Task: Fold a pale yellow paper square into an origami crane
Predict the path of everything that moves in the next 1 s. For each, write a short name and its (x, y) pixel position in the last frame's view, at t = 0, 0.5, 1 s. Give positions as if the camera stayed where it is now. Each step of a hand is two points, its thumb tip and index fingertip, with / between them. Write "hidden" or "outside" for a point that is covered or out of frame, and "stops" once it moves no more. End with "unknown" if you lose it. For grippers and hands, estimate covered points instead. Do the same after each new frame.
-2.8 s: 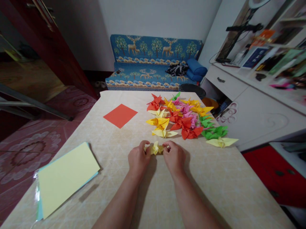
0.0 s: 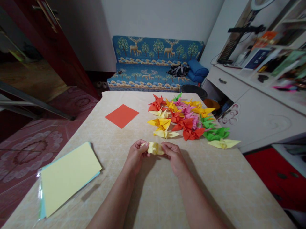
pale yellow origami crane: (155, 148) (157, 145) (162, 142)
right hand: (161, 145)/(160, 150) (164, 145)/(165, 149) (171, 141)/(172, 145)

